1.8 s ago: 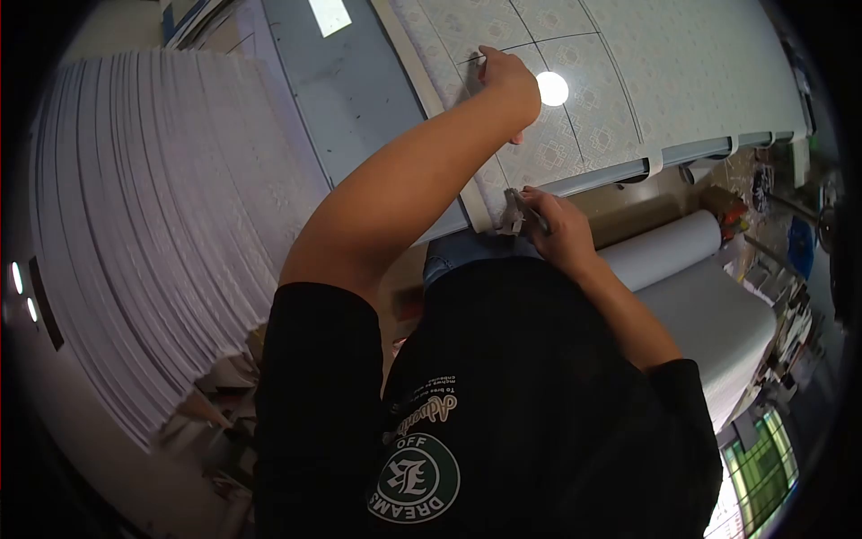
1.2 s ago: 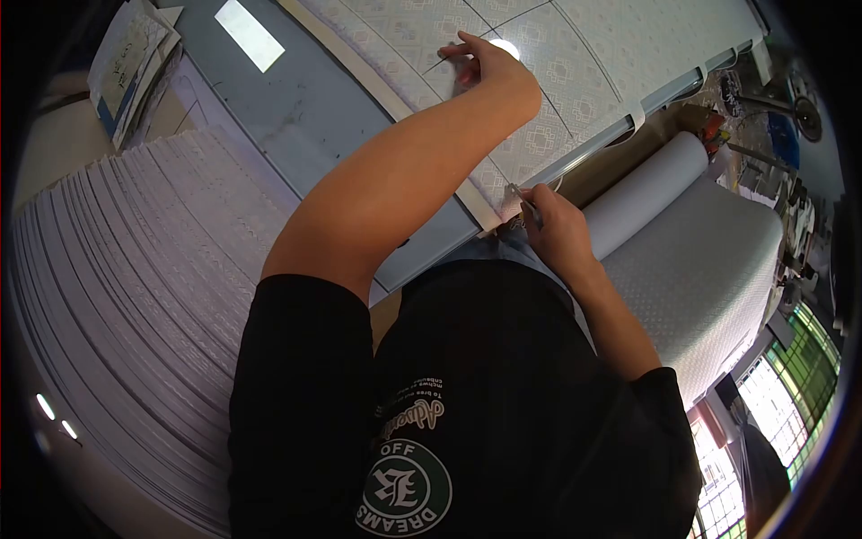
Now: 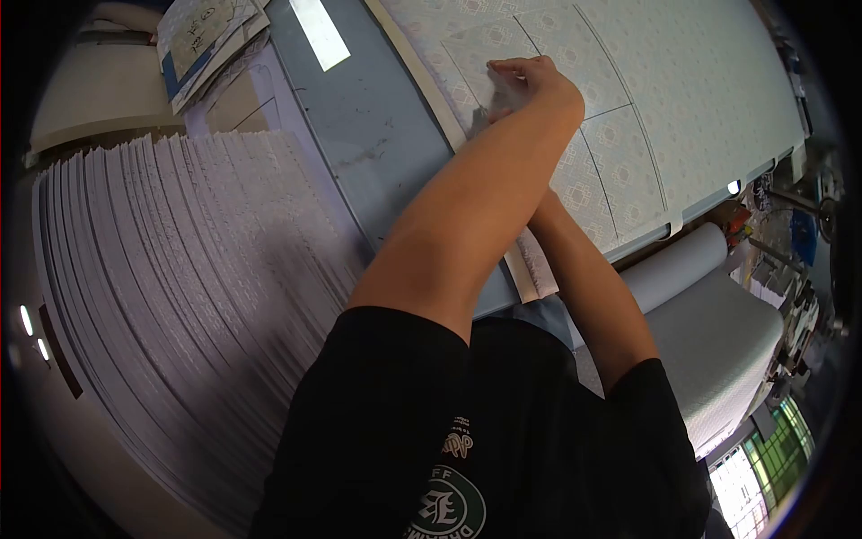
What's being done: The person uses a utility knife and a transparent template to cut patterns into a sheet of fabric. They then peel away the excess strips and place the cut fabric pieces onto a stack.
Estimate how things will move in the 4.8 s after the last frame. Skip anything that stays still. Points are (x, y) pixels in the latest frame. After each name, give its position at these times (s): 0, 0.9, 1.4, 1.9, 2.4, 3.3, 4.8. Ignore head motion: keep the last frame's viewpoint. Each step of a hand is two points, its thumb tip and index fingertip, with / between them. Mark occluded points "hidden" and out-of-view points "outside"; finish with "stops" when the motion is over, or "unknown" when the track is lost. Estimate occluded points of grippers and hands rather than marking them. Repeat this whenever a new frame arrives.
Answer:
grey utility knife: hidden (515, 230) (683, 300) (718, 284) (750, 223) (729, 151) (731, 153)
transparent template with black cross lines: (559, 129) (559, 129) (553, 117) (608, 127) (682, 91) stops
left hand: (521, 133)/(529, 101) (533, 138)/(520, 87) (527, 139)/(517, 104) (611, 181)/(575, 155) (682, 144)/(660, 106) (687, 195)/(672, 152) (689, 196)/(671, 159)
right hand: (486, 140)/(493, 129) (498, 222)/(497, 200) (678, 304)/(684, 296) (714, 284)/(718, 279) (743, 223)/(746, 215) (720, 178)/(726, 157) (715, 181)/(724, 158)

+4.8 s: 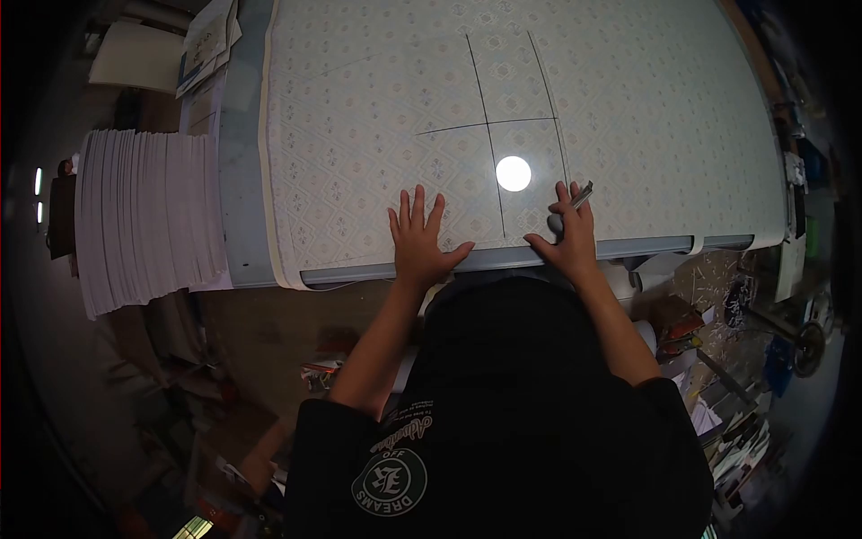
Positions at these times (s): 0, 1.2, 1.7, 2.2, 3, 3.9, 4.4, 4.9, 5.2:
grey utility knife: (571, 206) (570, 208) (570, 205) (569, 207) (608, 238) (589, 241) (576, 152) (564, 98) (543, 34)
left hand: (469, 245)/(439, 197) (470, 245)/(438, 197) (469, 244)/(439, 196) (469, 245)/(439, 197) (516, 194)/(504, 157) (549, 200)/(540, 128) (544, 193)/(540, 127) (518, 127)/(503, 66) (519, 127)/(503, 64)
right hand: (532, 238)/(553, 210) (531, 238)/(554, 213) (532, 237)/(554, 212) (532, 238)/(554, 210) (601, 237)/(610, 222) (583, 244)/(592, 239) (572, 156)/(582, 153) (559, 101)/(569, 94) (535, 35)/(546, 28)

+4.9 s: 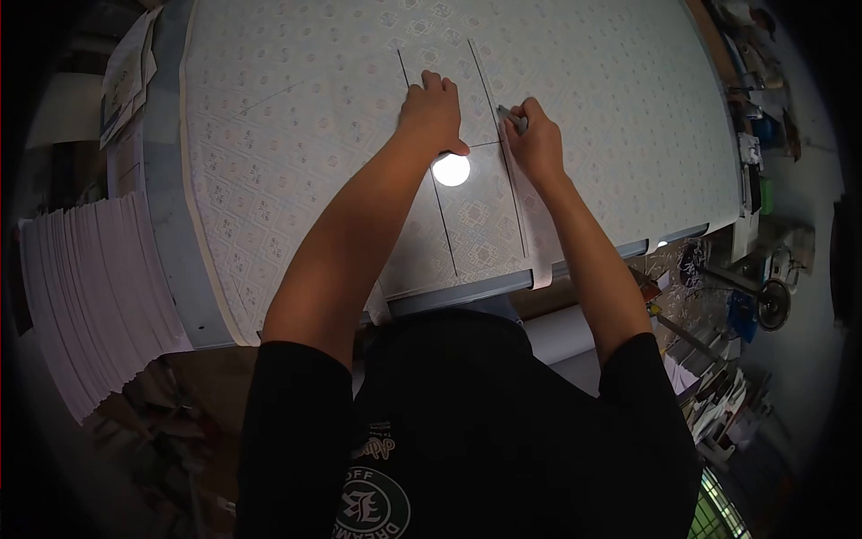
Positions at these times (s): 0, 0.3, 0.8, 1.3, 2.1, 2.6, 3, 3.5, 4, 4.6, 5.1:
grey utility knife: (512, 117) (487, 42) (490, 42) (490, 24) (332, 54) (409, 51) (541, 253) (548, 260) (544, 256) (404, 299) (401, 300)
left hand: (461, 154)/(441, 84) (462, 153)/(440, 81) (458, 155)/(437, 82) (460, 156)/(430, 82) (457, 153)/(431, 83) (452, 172)/(427, 132) (404, 260)/(393, 194) (392, 258)/(391, 189) stops
right hand: (505, 122)/(516, 113) (477, 44)/(490, 36) (482, 45)/(494, 39) (489, 34)/(488, 26) (334, 62)/(331, 51) (404, 58)/(405, 48) (543, 260)/(539, 255) (554, 263)/(545, 260) (551, 256)/(541, 254) (411, 298)/(407, 293) (406, 299)/(401, 295)

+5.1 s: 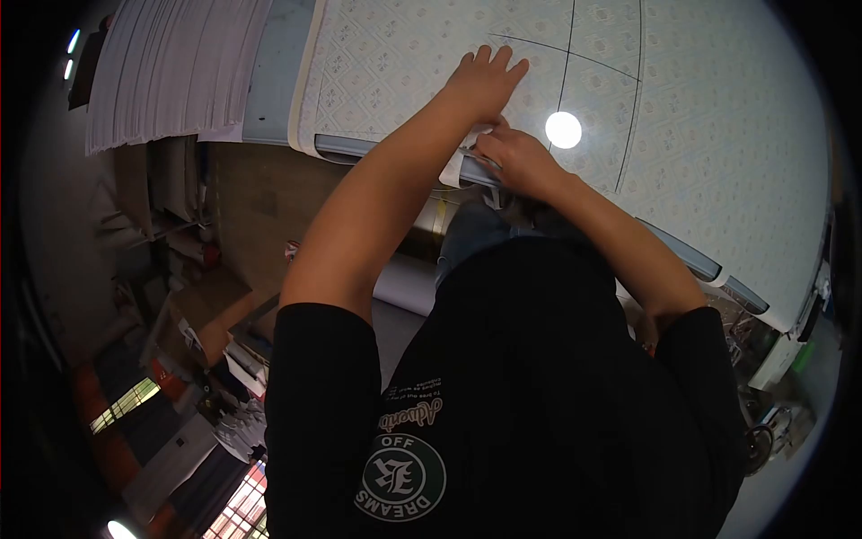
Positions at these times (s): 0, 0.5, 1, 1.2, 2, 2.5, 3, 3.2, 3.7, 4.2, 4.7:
grey utility knife: (481, 158) (475, 169) (462, 169) (463, 171) (492, 29) outside outside (526, 34) (647, 114) (728, 165) (715, 151)
transparent template with black cross lines: (566, 51) (566, 51) (566, 51) (566, 51) (566, 51) (566, 51) (566, 51) (565, 53) (655, 101) (733, 147) (723, 142)
left hand: (493, 120)/(524, 64) (503, 106)/(531, 62) (504, 112)/(538, 72) (505, 113)/(539, 72) (518, 35)/(537, 15) outside outside outside (473, 75)/(486, 45) (542, 135)/(524, 90) (542, 135)/(526, 91)
right hand: (486, 160)/(483, 153) (474, 178)/(476, 161) (457, 172)/(467, 168) (458, 173)/(468, 167) (487, 35)/(497, 33) outside outside (516, 35)/(528, 21) (627, 111)/(650, 99) (717, 163)/(733, 152) (703, 157)/(719, 144)

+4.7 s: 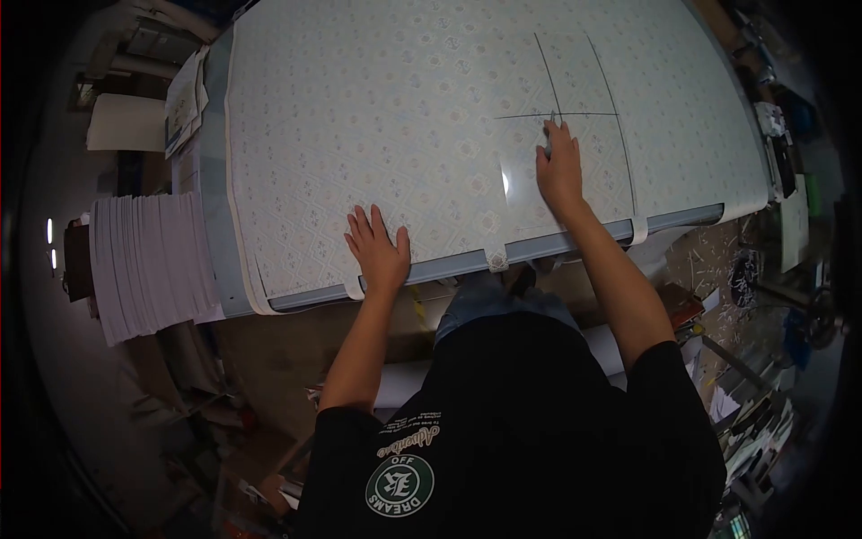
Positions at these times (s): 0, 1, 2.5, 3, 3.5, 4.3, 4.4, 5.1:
grey utility knife: (550, 131) (623, 182) stops
transparent template with black cross lines: (558, 115) (534, 113) stops
left hand: (402, 231)/(372, 207) (522, 231)/(495, 190) (525, 236)/(500, 197) stops
right hand: (542, 147)/(549, 122) (603, 217)/(614, 193) (590, 218)/(609, 169) (590, 218)/(609, 169) (591, 218)/(610, 193) (592, 217)/(608, 190) (593, 217)/(608, 190) (592, 217)/(606, 179)

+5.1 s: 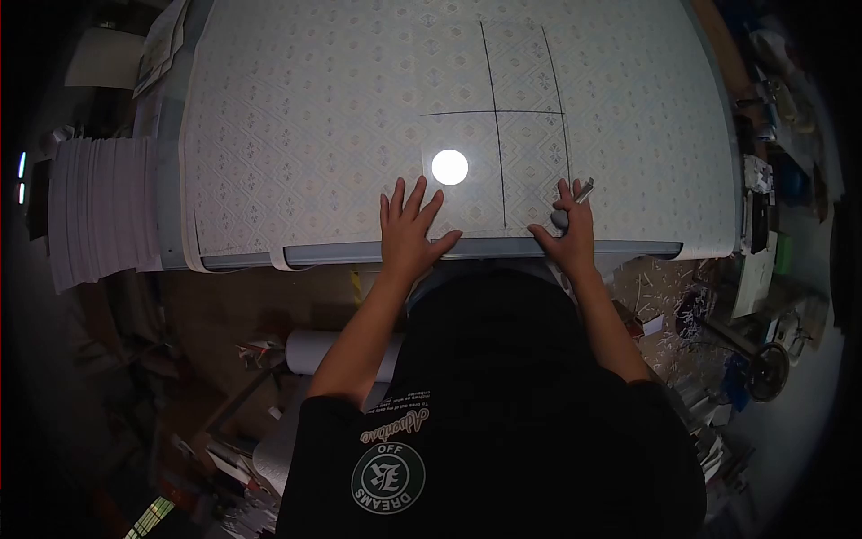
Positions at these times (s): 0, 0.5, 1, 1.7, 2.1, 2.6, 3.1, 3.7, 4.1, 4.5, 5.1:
grey utility knife: (574, 202) (572, 204) (574, 204) (598, 238) (590, 238) (589, 235) (583, 169) (569, 76) (558, 32) (565, 30) (454, 9)
left hand: (456, 233)/(440, 195) (456, 234)/(440, 197) (456, 235)/(439, 197) (544, 183)/(543, 135) (548, 187)/(546, 126) (553, 192)/(549, 119) (546, 187)/(549, 121) (527, 127)/(521, 62) (527, 127)/(522, 62) (515, 105)/(511, 50) (507, 101)/(490, 42)
right hand: (534, 228)/(557, 192) (534, 229)/(557, 204) (535, 228)/(558, 201) (593, 241)/(600, 235) (584, 242)/(592, 236) (583, 240)/(593, 235) (578, 171)/(586, 167) (564, 77)/(573, 73) (550, 31)/(559, 29) (562, 30)/(567, 27) (451, 15)/(452, 8)

